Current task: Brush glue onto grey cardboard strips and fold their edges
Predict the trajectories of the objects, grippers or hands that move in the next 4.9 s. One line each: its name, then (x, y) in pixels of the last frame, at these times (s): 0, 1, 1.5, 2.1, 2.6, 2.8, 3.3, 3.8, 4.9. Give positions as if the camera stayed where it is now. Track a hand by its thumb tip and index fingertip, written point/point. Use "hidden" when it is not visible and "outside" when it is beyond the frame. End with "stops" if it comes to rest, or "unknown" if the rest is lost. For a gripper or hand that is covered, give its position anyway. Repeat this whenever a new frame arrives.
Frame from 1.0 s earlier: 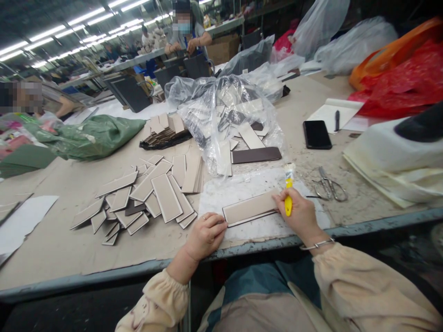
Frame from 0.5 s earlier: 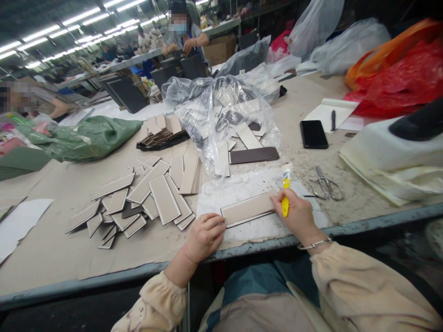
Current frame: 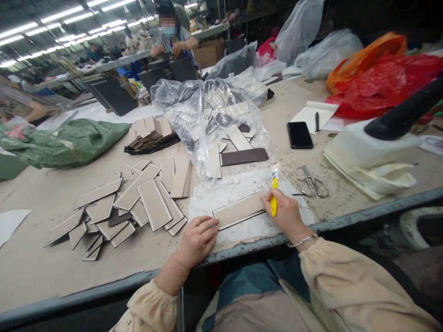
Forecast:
left hand: (214, 233)/(220, 231) (214, 233)/(221, 229) (214, 232)/(221, 229) (214, 233)/(221, 229) (216, 233)/(221, 228) (216, 232)/(221, 229) (215, 232)/(221, 229) (215, 232)/(219, 229) (223, 215)/(215, 207)
right hand: (265, 197)/(268, 202) (264, 197)/(267, 199) (272, 195)/(273, 198) (274, 196)/(274, 198) (272, 197)/(272, 199) (273, 198)/(270, 200) (272, 196)/(273, 199) (272, 199)/(271, 202) (273, 200)/(267, 202)

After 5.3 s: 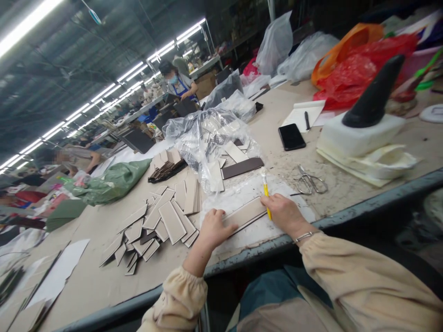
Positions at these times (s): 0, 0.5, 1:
yellow-handled glue brush: (267, 194) (270, 189) (279, 199)
grey cardboard strip with dark-edged backing: (245, 215) (239, 225) (251, 241)
left hand: (235, 224)/(226, 215) (246, 229)/(240, 222) (257, 241)/(255, 235)

